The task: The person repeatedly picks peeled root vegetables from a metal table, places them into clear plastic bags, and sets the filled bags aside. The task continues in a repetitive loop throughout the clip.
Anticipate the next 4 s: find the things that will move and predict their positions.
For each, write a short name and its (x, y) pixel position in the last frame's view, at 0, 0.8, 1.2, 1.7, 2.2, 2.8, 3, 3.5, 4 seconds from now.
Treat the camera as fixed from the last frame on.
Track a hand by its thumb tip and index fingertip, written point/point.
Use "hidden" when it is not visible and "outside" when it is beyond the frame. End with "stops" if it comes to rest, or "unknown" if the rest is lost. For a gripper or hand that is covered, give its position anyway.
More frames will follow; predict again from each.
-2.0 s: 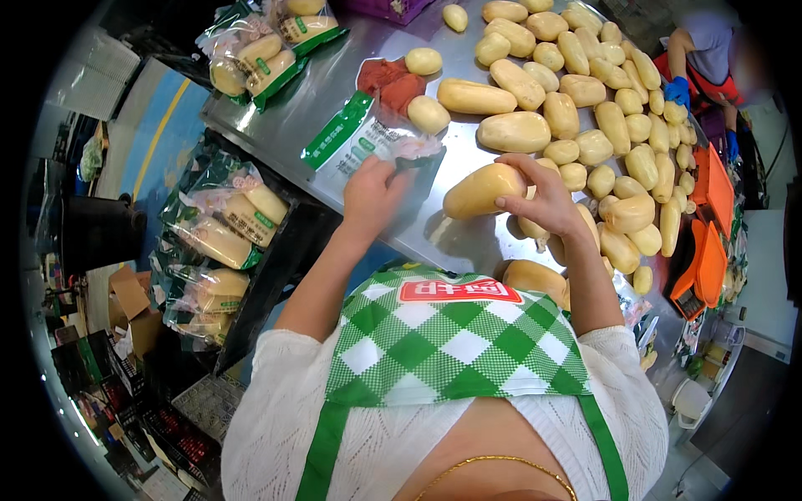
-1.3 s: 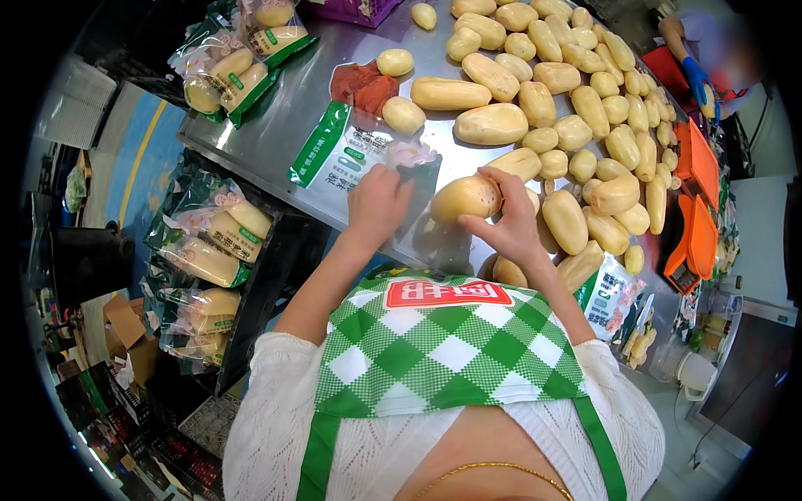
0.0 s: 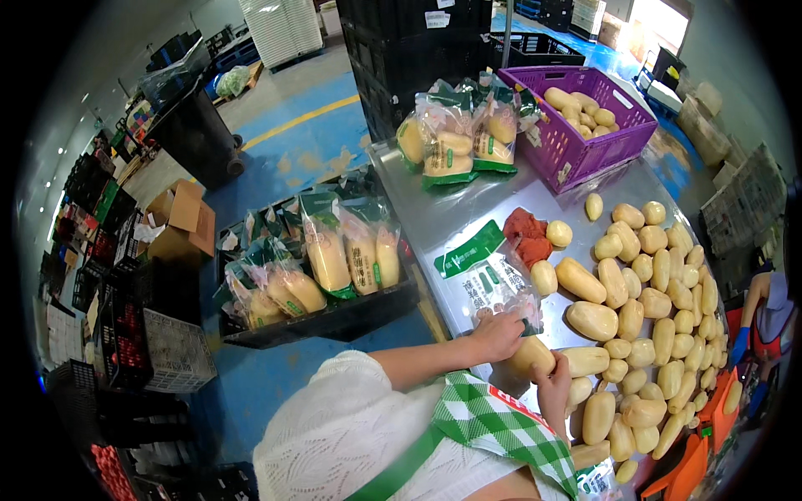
clear plastic bag with green trim: (489, 278) (486, 297) (488, 302) (505, 298) (498, 292) (503, 292) (500, 291) (504, 299) (503, 298)
thick peeled lotus root: (530, 358) (518, 326) (493, 316) (507, 293) (505, 287) (515, 282) stops
left hand: (523, 341)/(515, 336) (520, 349)/(519, 346) (531, 353)/(521, 352) (534, 367)/(527, 366) (534, 366)/(528, 362) (493, 302)/(486, 321) (495, 309)/(489, 324) (484, 297)/(478, 314) (450, 270)/(448, 295)
right hand: (535, 367)/(547, 355) (522, 352)/(541, 337) (502, 358)/(520, 342) (503, 336)/(504, 320) (500, 342)/(502, 321) (503, 319)/(494, 303) (498, 318)/(497, 302) (513, 367)/(514, 354) (622, 419)/(636, 412)

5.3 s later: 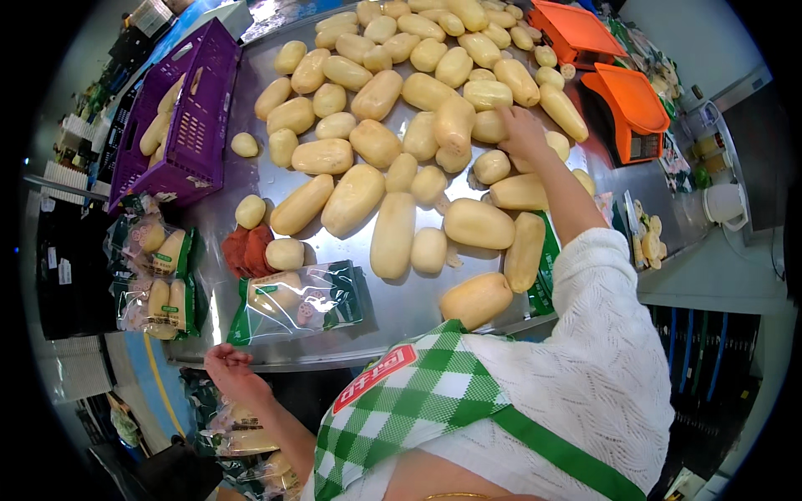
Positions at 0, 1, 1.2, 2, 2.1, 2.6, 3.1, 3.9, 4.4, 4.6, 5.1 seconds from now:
clear plastic bag with green trim: (297, 302) (297, 302) (297, 302) (292, 289) (291, 294) (294, 302) (290, 301) (276, 311) (277, 325) stops
thick peeled lotus root: (274, 292) (274, 292) (274, 292) (274, 292) (274, 292) (274, 292) (274, 292) (274, 292) (251, 321) stops
long pale peeled lotus root: (494, 127) (497, 120) (489, 146) (413, 286) (402, 292) (325, 305) (317, 310) (287, 314) (277, 342) (279, 343) (268, 350)
left hand: (208, 357)/(221, 348) (236, 365)/(247, 361) (259, 355)/(254, 352) (361, 293)/(352, 286) (355, 298)/(348, 294) (354, 316)/(347, 315) (351, 317)/(347, 317) (332, 321)/(328, 316) (322, 340)/(319, 337) (322, 344)/(319, 342) (334, 337)/(321, 333)
right hand: (505, 146)/(500, 108) (513, 123)/(489, 118) (509, 168)/(486, 143) (426, 270)/(413, 269) (414, 282)/(399, 276) (367, 311)/(345, 280) (350, 307)/(354, 300) (330, 310)/(312, 297) (308, 326)/(291, 320) (311, 330)/(292, 322) (295, 326)/(278, 316)

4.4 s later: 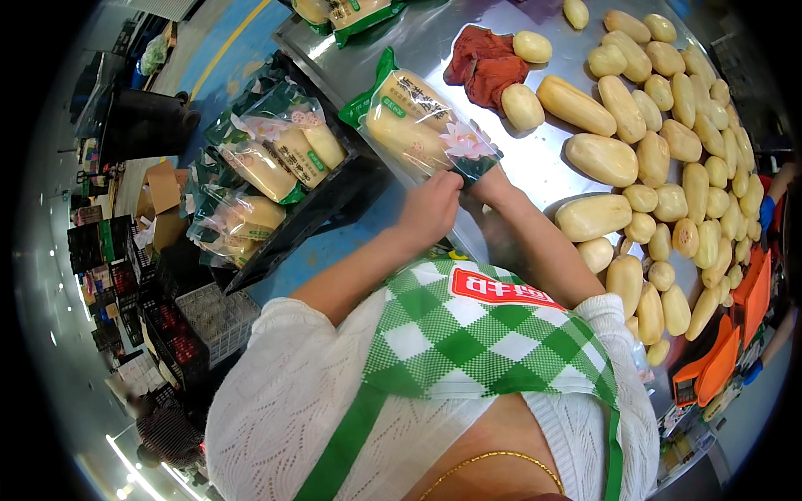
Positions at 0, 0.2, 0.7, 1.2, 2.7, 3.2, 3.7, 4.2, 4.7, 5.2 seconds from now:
clear plastic bag with green trim: (419, 125) (417, 128) (411, 121) (419, 111) (455, 160) (497, 161) (471, 134) (482, 140) (500, 170) (508, 166)
thick peeled lotus root: (420, 100) (419, 103) (407, 98) (412, 92) (461, 142) (500, 158) (480, 168) (483, 159) (491, 181) (499, 204)
long pale peeled lotus root: (403, 137) (402, 139) (389, 132) (396, 126) (436, 171) (455, 167) (436, 161) (447, 168) (458, 174) (469, 181)
left hand: (457, 192)/(458, 187) (452, 194)/(454, 190) (462, 200)/(458, 184) (470, 156)/(470, 143) (464, 221)/(458, 223) (452, 224)/(446, 195) (410, 123)/(422, 118) (470, 126)/(468, 117) (483, 189)/(487, 161) (469, 155)/(468, 135)
right hand: (448, 163)/(443, 141) (445, 168)/(440, 143) (438, 149)/(437, 124) (447, 134)/(441, 125) (522, 185)/(529, 189) (532, 149)/(514, 151) (531, 153)/(536, 113) (520, 112)/(505, 114) (535, 152)/(521, 152) (552, 176)/(546, 165)

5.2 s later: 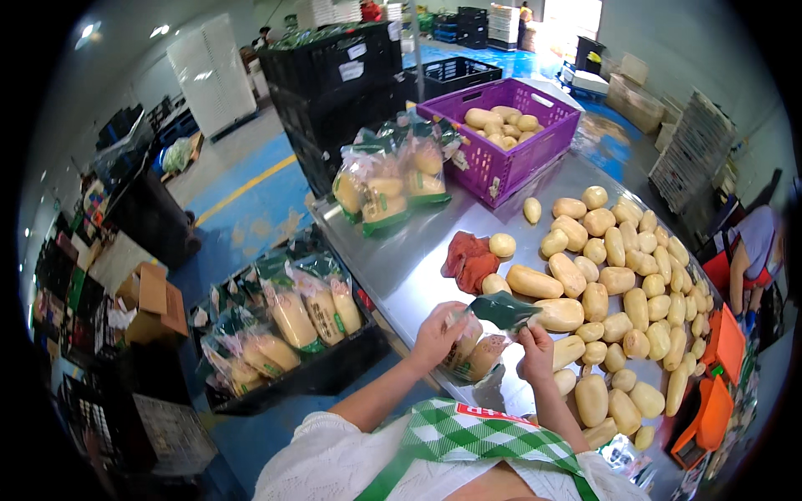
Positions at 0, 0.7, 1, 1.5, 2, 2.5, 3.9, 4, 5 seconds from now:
clear plastic bag with green trim: (486, 336) (474, 334) (225, 366) (162, 338) (203, 357) hidden hidden hidden hidden
thick peeled lotus root: (485, 356) (473, 347) (306, 359) hidden hidden hidden hidden hidden hidden
clear plastic bag with green trim: hidden hidden hidden hidden hidden (611, 454) (632, 474) (641, 472) (465, 325)
left hand: (465, 321)/(463, 309) (438, 338)/(434, 326) (254, 308)/(251, 305) (169, 325)/(168, 330) (228, 337)/(223, 341) (337, 283)/(336, 276) (543, 398)/(546, 395) (544, 400)/(547, 397) (443, 364)/(447, 333)
right hand: (520, 331)/(516, 326) (539, 308)/(532, 307) (520, 308)/(512, 312) (491, 328)/(486, 334) (486, 345)/(481, 347) (484, 373)/(480, 372) (652, 489)/(654, 491) (663, 489)/(664, 492) (444, 352)/(443, 351)

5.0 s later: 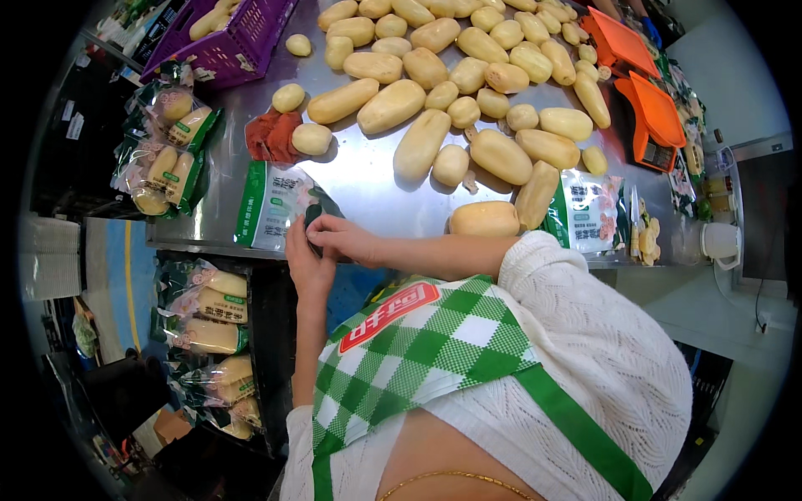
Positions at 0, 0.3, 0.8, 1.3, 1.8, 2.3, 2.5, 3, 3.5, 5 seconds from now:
clear plastic bag with green trim: (283, 207) (292, 201) (289, 185) (299, 183) (308, 186) (315, 189) (319, 190) (325, 183) (303, 222) (310, 237)
left hand: (329, 244)/(303, 216) (336, 236)/(310, 206) (325, 232)/(311, 208) (316, 218)/(313, 213) (309, 223)/(305, 217) (300, 223)/(295, 217) (302, 221)/(298, 216) (300, 220)/(294, 217) (344, 223)/(340, 215) (361, 215)/(351, 211)
right hand: (310, 237)/(311, 236) (324, 244)/(321, 233) (351, 227)/(344, 219) (355, 231)/(346, 218) (428, 168)/(423, 158) (567, 151)/(566, 143) (596, 149)/(596, 144) (588, 122)/(605, 110) (440, 130)/(434, 104) (357, 245)/(343, 232)

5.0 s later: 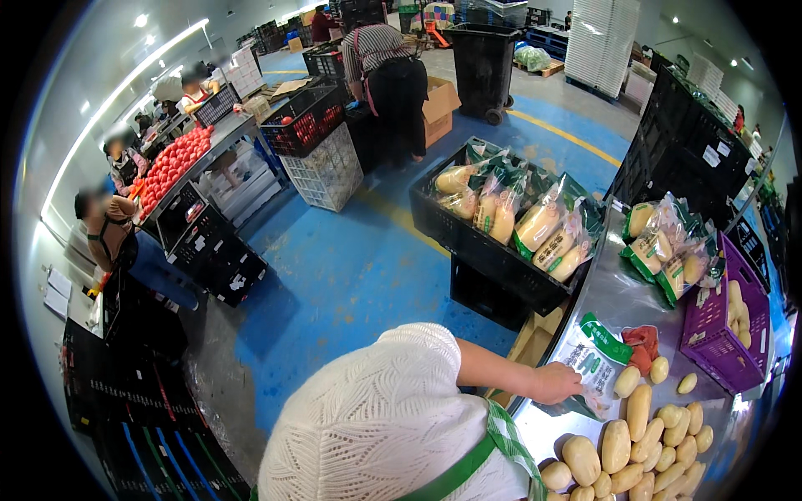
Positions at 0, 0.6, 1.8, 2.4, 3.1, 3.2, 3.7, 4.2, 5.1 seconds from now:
long tapered peeled lotus root: hidden hidden outside outside (573, 476) (569, 478) (572, 437) (565, 415) (572, 459)
left hand: (563, 397)/(570, 392) (561, 399)/(567, 394) (564, 389)/(567, 387) (559, 396)/(563, 394) (558, 409)/(560, 405) (557, 410)/(559, 405) (548, 421)/(557, 412) (546, 416)/(556, 403) (547, 414)/(546, 408)
right hand: (550, 386)/(559, 379) (553, 394)/(559, 388) outside outside (564, 498)/(575, 485) (560, 495)/(572, 484) (565, 436)/(589, 428) (535, 434)/(576, 428) (568, 473)/(587, 472)

